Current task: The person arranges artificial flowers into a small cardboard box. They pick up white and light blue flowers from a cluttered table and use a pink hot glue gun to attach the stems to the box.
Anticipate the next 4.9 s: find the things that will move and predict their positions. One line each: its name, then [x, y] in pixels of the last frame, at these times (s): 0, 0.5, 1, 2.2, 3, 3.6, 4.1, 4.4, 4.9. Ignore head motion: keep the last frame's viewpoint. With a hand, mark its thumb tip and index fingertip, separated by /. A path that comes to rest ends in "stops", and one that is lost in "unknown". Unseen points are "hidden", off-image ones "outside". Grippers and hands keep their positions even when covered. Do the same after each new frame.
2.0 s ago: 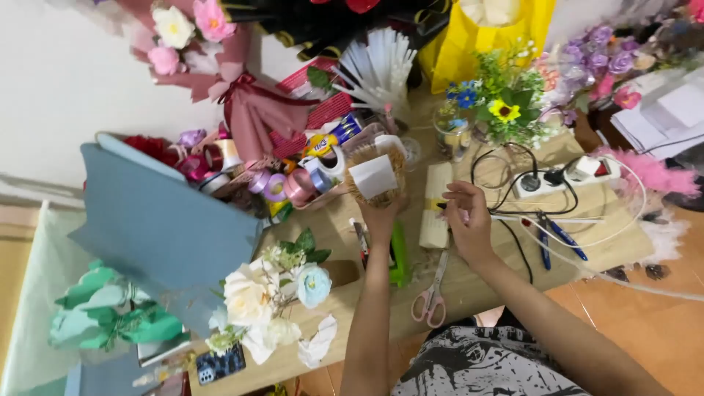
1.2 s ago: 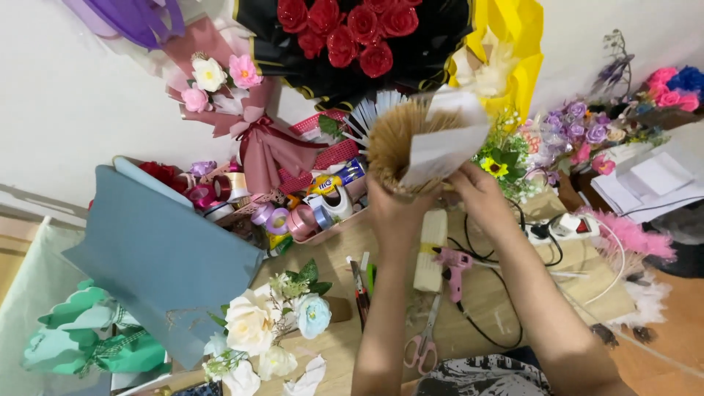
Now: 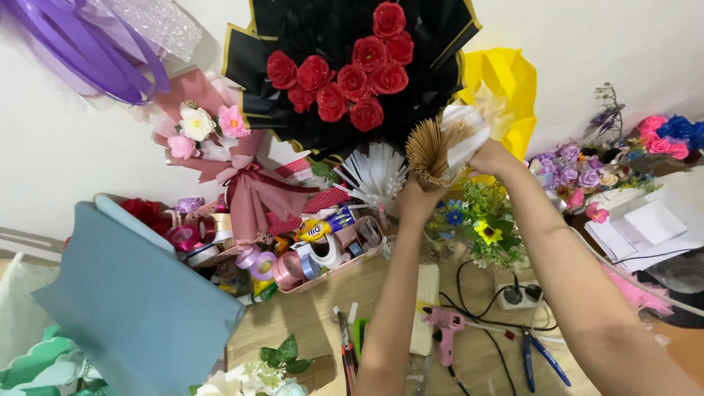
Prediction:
jar of wooden skewers with white paper: [439, 154] [431, 169] [422, 179] [420, 193] stops
pink hot glue gun: [445, 327] [445, 327] [445, 327] [435, 321] [450, 308] [462, 297] stops
cream packet with gold band: [426, 308] [426, 308] [426, 308] [420, 298] [419, 294] [427, 282] stops
clear plastic scraps: hidden hidden hidden hidden hidden hidden [402, 366] [392, 376] [397, 379]
left hand: [449, 181]/[420, 169] [430, 192]/[412, 180] [420, 196]/[401, 189] [434, 343]/[403, 307] [440, 334]/[413, 318] [423, 365]/[417, 350] outside outside outside
right hand: [457, 156]/[455, 147] [447, 172]/[440, 153] [450, 178]/[442, 165] [420, 330]/[434, 294] [442, 336]/[454, 335] [464, 343]/[462, 337] [429, 386]/[441, 393] [395, 389]/[390, 365] [397, 386]/[396, 377]

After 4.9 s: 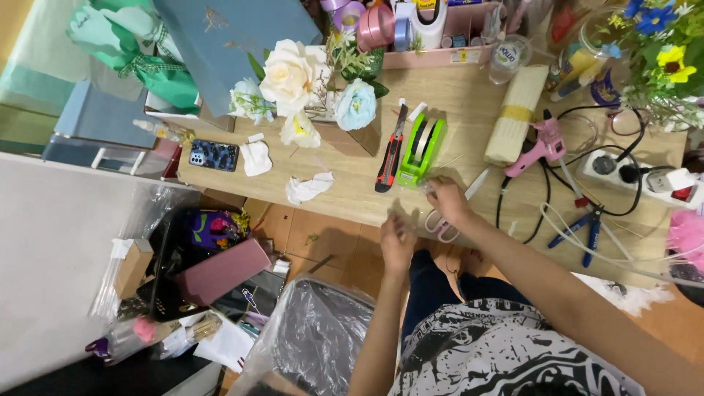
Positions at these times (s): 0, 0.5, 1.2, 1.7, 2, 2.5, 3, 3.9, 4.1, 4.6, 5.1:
cardboard box with white and blue flowers: [324, 105] [324, 105] [324, 105] [324, 105] [324, 105] [324, 105] [324, 105] [324, 105] [324, 105] [295, 98] [349, 129]
crumpled white tissue: [309, 188] [309, 188] [309, 188] [309, 188] [309, 188] [309, 188] [312, 187] [316, 199] [355, 202] [311, 179] [277, 143]
clear plastic scraps: [427, 189] [483, 194] [528, 188] [514, 210] [431, 232] hidden hidden hidden hidden hidden hidden
left hand: [416, 224]/[395, 210] [416, 193]/[399, 186] [500, 257]/[509, 232] [498, 251]/[494, 225] [429, 228]/[433, 228] [293, 216]/[295, 220] [316, 197]/[289, 176] [302, 202]/[333, 195] [314, 179]/[354, 191] [312, 178]/[308, 163] [307, 143]/[302, 117]
right hand: [425, 193]/[427, 187] [489, 200]/[494, 191] [526, 193]/[535, 184] [521, 209]/[520, 203] [439, 240]/[436, 232] [340, 230]/[339, 226] [331, 218]/[335, 216] [298, 202]/[308, 202] [347, 172]/[362, 195] [315, 151]/[322, 160] [342, 174]/[366, 146]

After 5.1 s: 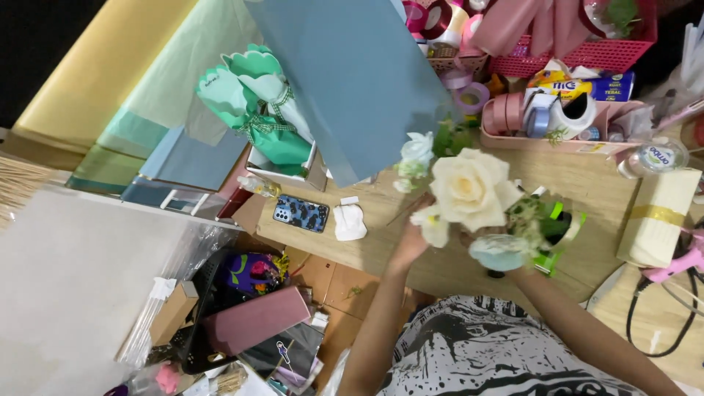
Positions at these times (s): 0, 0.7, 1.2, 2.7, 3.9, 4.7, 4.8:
cardboard box with white and blue flowers: [471, 204] [504, 189] [498, 188] [499, 191] [494, 198] [477, 191] [477, 191]
crumpled white tissue: [396, 213] [348, 158] [333, 141] hidden hidden hidden hidden
thin brown stem piece: [405, 209] [405, 209] [405, 209] [413, 200] [340, 177] hidden hidden
left hand: [444, 221]/[436, 193] [355, 136]/[346, 146] [348, 131]/[315, 129] [407, 225]/[396, 208] [344, 172]/[338, 174] [383, 207]/[353, 193] [409, 225]/[382, 207]
right hand: [453, 247]/[476, 218] [503, 241]/[518, 205] [511, 258]/[520, 222] [481, 231]/[484, 203] [475, 239]/[484, 229] [506, 250]/[519, 235] [548, 258]/[565, 248]

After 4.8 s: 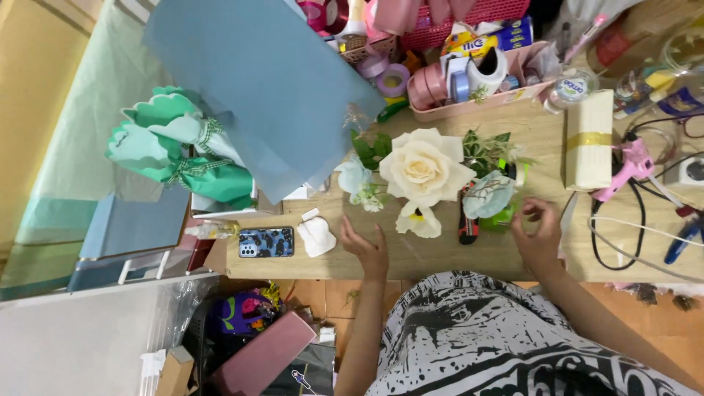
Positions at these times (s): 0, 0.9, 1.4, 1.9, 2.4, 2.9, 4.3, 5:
cardboard box with white and blue flowers: [424, 179] [424, 179] [424, 179] [424, 179] [424, 179] [431, 171] [388, 187] [403, 182]
green tape dispenser: [503, 209] [545, 168] [558, 149] stops
red and black utility knife: [468, 220] [486, 192] [527, 157] [521, 188] stops
left hand: [376, 226]/[345, 217] [487, 236]/[489, 206] [508, 228]/[510, 212] [449, 274]/[425, 249] [360, 215]/[362, 217] [405, 200]/[368, 174] [449, 242]/[417, 232] [444, 203]/[390, 201]
right hand: [514, 216]/[526, 202] [521, 206]/[564, 172] [513, 195]/[519, 171] [473, 215]/[465, 207] [474, 201]/[469, 181] [442, 191]/[453, 162] [619, 190]/[622, 182] [600, 176]/[607, 178]

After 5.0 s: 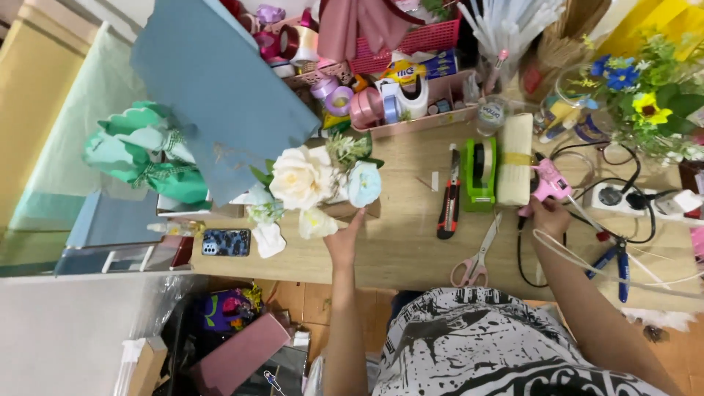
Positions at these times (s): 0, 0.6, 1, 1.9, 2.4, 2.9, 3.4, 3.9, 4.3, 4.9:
pink hot glue gun: [549, 183] [529, 198] [469, 205] [410, 170] [447, 210] [448, 221] [450, 212] [474, 198] [463, 200] [448, 192]
cardboard box with white and blue flowers: [324, 192] [327, 179] [321, 176] [306, 180] [365, 188] [387, 182] [362, 171] [363, 182] [377, 194] [332, 166]
left hand: [357, 213]/[312, 209] [361, 203]/[309, 197] [350, 197]/[306, 186] [342, 212]/[294, 198] [386, 228]/[339, 200] [407, 229]/[359, 197] [390, 208]/[345, 185] [386, 209]/[347, 192] [389, 223]/[363, 207] [352, 198]/[322, 176]
right hand: [526, 196]/[535, 199] [517, 221]/[527, 211] [459, 228]/[459, 211] [399, 192]/[401, 190] [430, 230]/[441, 248] [433, 236]/[436, 240] [438, 232]/[443, 211] [454, 218]/[471, 215] [446, 212]/[457, 214] [420, 210]/[421, 216]

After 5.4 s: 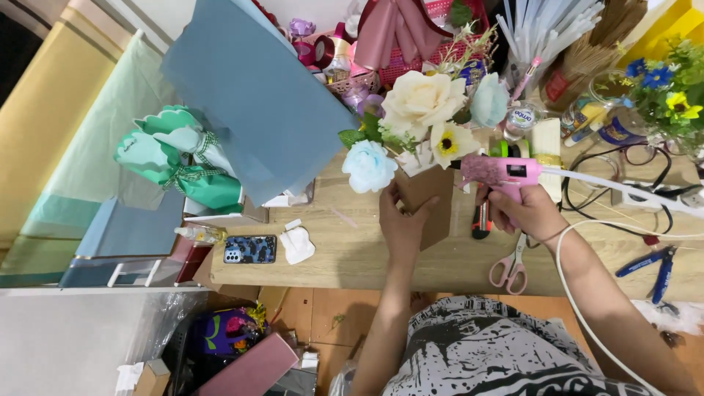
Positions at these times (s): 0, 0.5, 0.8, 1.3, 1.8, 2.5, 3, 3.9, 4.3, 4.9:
pink hot glue gun: [504, 175] [511, 177] [513, 178] [517, 178] [523, 177] [540, 181] [510, 187] [503, 183] [509, 188] [502, 189]
cardboard box with white and blue flowers: [424, 165] [441, 163] [448, 161] [447, 159] [450, 165] [457, 170] [447, 158] [445, 159] [432, 170] [447, 164]
left hand: [440, 197]/[395, 182] [454, 196]/[402, 178] [454, 202]/[407, 184] [456, 201]/[410, 186] [456, 197]/[402, 174] [456, 205]/[428, 184] [451, 204]/[410, 191] [448, 205]/[411, 194] [449, 206]/[409, 194] [454, 209]/[415, 198]
right hand: [489, 195]/[488, 222] [495, 197]/[507, 221] [498, 195]/[511, 220] [501, 194]/[516, 224] [507, 195]/[517, 222] [514, 197]/[525, 232] [495, 202]/[501, 219] [490, 200]/[503, 219] [491, 204]/[504, 234] [489, 209]/[507, 228]

